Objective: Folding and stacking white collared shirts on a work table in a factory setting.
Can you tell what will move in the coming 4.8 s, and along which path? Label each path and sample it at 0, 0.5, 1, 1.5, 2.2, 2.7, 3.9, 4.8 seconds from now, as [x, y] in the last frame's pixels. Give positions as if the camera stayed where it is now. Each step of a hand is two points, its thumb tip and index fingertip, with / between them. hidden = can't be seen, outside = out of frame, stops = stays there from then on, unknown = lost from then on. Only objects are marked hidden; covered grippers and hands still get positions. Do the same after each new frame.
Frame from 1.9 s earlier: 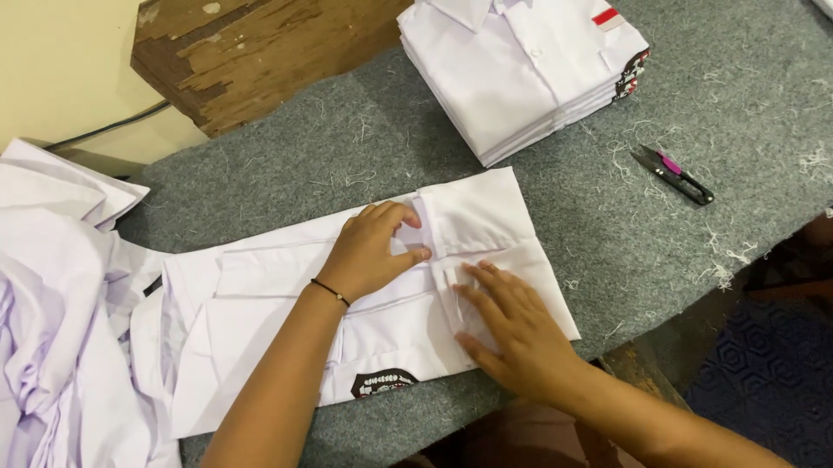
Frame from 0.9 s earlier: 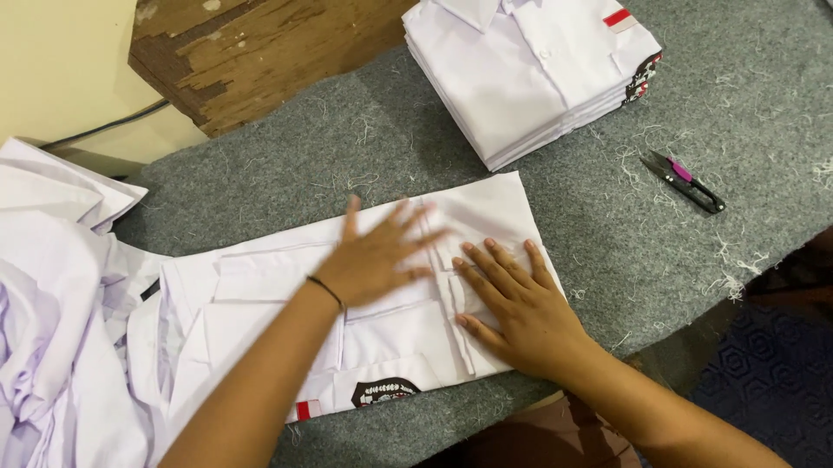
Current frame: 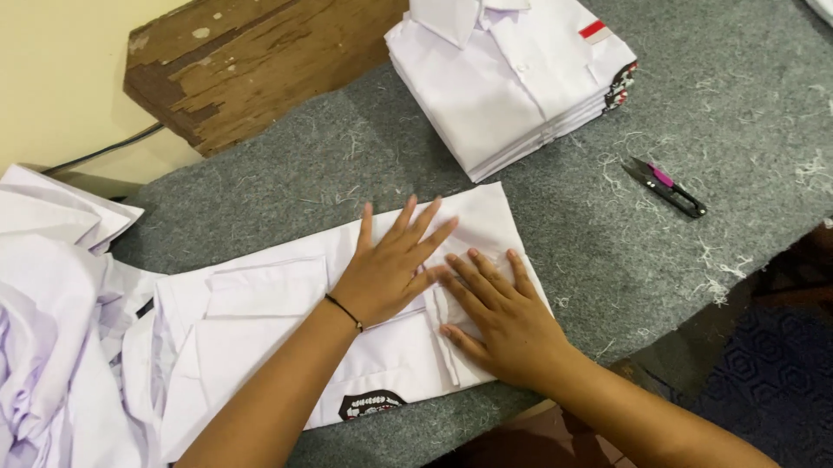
left hand: [445, 272]/[456, 221] [447, 278]/[458, 237] [463, 301]/[475, 254] [429, 285]/[427, 243] [424, 300]/[414, 278] [423, 296]/[411, 265] [415, 220]/[413, 204] [429, 324]/[427, 314]
right hand: [443, 331]/[441, 272] [443, 329]/[442, 275] [441, 332]/[449, 276] [446, 327]/[445, 282] [444, 277]/[446, 277] [436, 288]/[440, 283] [430, 333]/[433, 291] [455, 307]/[448, 285]

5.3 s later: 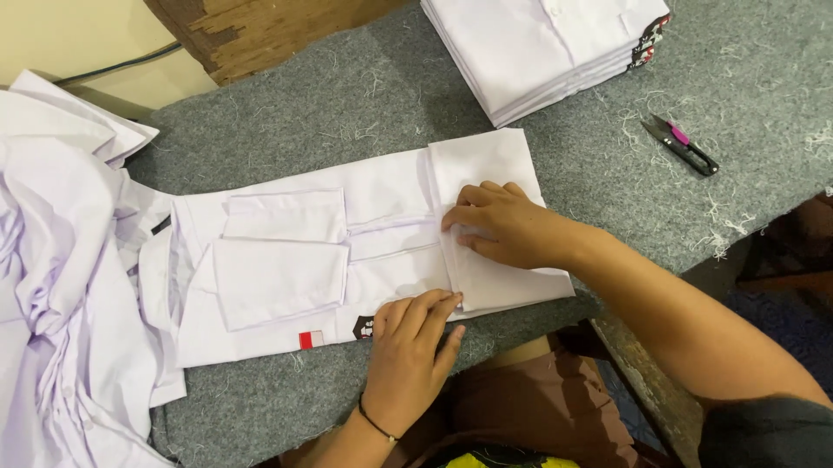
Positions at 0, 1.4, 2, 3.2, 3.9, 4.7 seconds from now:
left hand: [461, 327]/[458, 298] [464, 342]/[468, 301] [450, 344]/[471, 316] [457, 351]/[470, 318] [462, 348]/[470, 310] [438, 223]/[446, 222]
right hand: [464, 241]/[447, 233] [448, 225]/[432, 209] [429, 160]/[422, 145] [434, 156]/[435, 159] [454, 218]/[454, 215] [462, 213]/[465, 208]

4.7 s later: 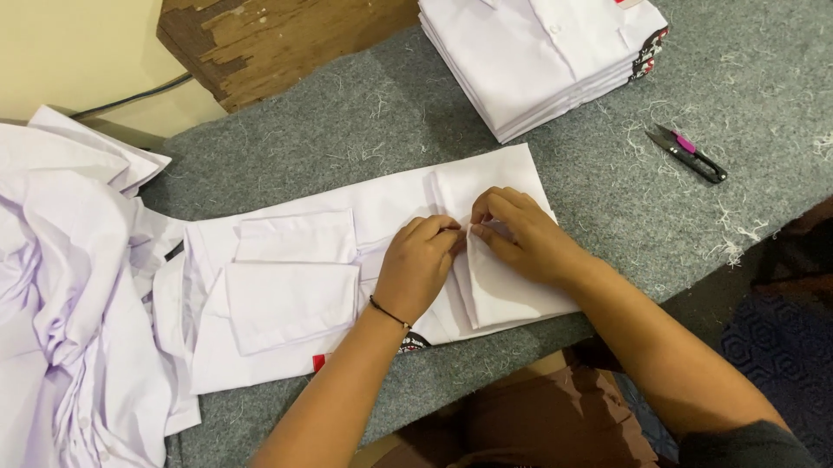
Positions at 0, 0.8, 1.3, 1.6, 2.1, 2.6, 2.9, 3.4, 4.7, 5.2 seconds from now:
white collared shirt with red flag patch: [367, 269] [367, 270] [364, 271] [363, 273] [360, 277] [362, 279] [366, 281] [372, 277] [351, 312] [353, 293]
left hand: [450, 242]/[458, 241] [474, 263]/[464, 248] [466, 262]/[457, 256] [475, 275]/[462, 255] [481, 316]/[463, 256] [476, 343]/[464, 255] [476, 311]/[454, 241] [533, 330]/[551, 312] [421, 362]/[389, 307] [268, 374]/[264, 352]
right hand: [474, 231]/[476, 226] [471, 234]/[473, 228] [435, 217]/[432, 178] [432, 209]/[427, 175] [468, 296]/[463, 237] [514, 335]/[497, 283] [562, 232]/[570, 232] [541, 219]/[566, 231] [363, 199]/[404, 229] [254, 268]/[289, 262]

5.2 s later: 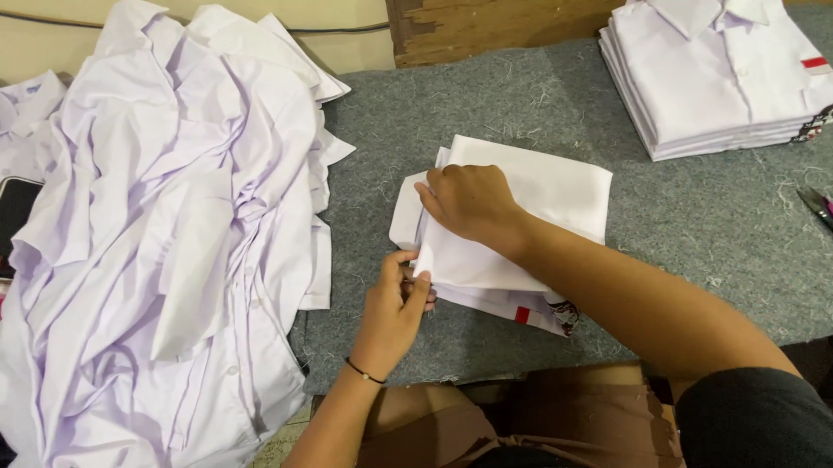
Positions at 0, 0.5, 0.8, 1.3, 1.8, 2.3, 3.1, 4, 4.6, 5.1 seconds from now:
left hand: [425, 274]/[416, 258] [409, 284]/[402, 269] [409, 285]/[403, 274] [412, 273]/[408, 276] [410, 270]/[405, 266] [430, 271]/[428, 253] [497, 204]/[482, 180] [499, 206]/[482, 183] [489, 210]/[488, 189] [599, 290]/[567, 224]
right hand: [426, 187]/[448, 195] [421, 198]/[427, 200] [451, 145]/[444, 141] [450, 148]/[449, 151] [456, 149]/[456, 152] [567, 156]/[568, 145] [598, 172]/[593, 159] [576, 323]/[549, 314] [616, 273]/[612, 262] [600, 208]/[600, 220]

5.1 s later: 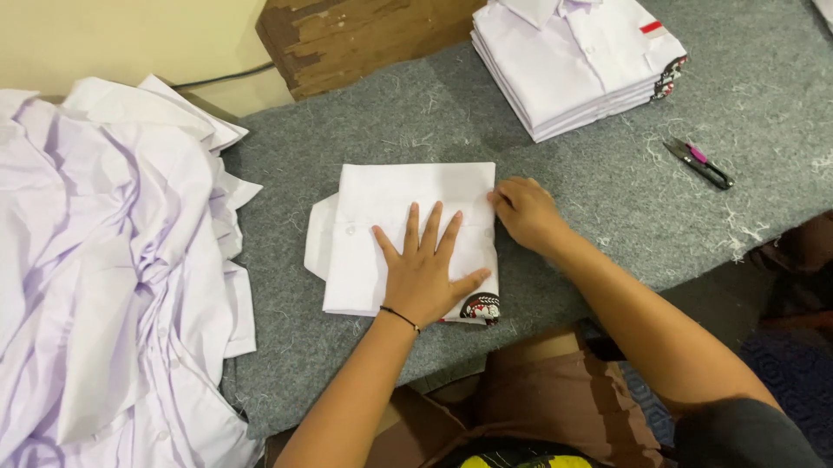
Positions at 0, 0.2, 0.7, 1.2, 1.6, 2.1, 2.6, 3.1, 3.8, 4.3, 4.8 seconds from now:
white collared shirt with red flag patch: [409, 241] [407, 240] [406, 240] [410, 241] [409, 241] [353, 234] [405, 232] [413, 248] stops
left hand: [489, 273]/[457, 218] [490, 275]/[455, 216] [489, 362]/[499, 327] [353, 286]/[323, 259] [334, 287]/[318, 275] [264, 293]/[223, 276] [333, 230]/[276, 201] [315, 205]/[318, 198] [314, 192]/[313, 192] [313, 198]/[314, 194] [311, 201]/[309, 194]
right hand: [493, 195]/[498, 206] [538, 180]/[541, 179] [463, 278]/[443, 249] [498, 303]/[483, 296] [398, 330]/[379, 268] [411, 238]/[392, 218] [447, 175]/[452, 146] [422, 151]/[423, 149] [425, 146]/[422, 143] stops

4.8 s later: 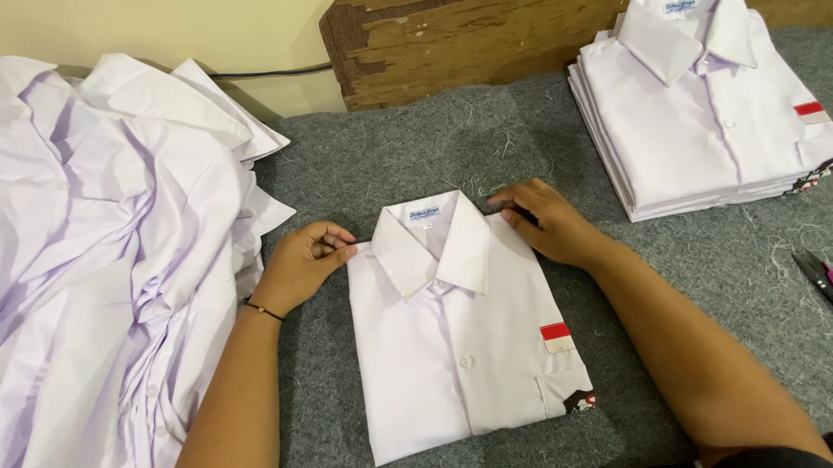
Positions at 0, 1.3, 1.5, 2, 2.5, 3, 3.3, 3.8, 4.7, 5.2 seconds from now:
left hand: [350, 250]/[348, 238] [483, 333]/[480, 267] [486, 331]/[474, 270] [483, 325]/[469, 285] [499, 385]/[499, 319] outside/[394, 391] [486, 459]/[461, 370] [414, 445]/[373, 369] [398, 262]/[367, 216] [476, 242]/[446, 200]
right hand: [505, 214]/[493, 202] [477, 194]/[462, 160] [436, 241]/[409, 221] [479, 357]/[470, 285] [547, 424]/[549, 344] [565, 433]/[592, 339] [495, 427]/[500, 354] [530, 409]/[534, 341] [412, 435]/[408, 370] [414, 428]/[412, 364]

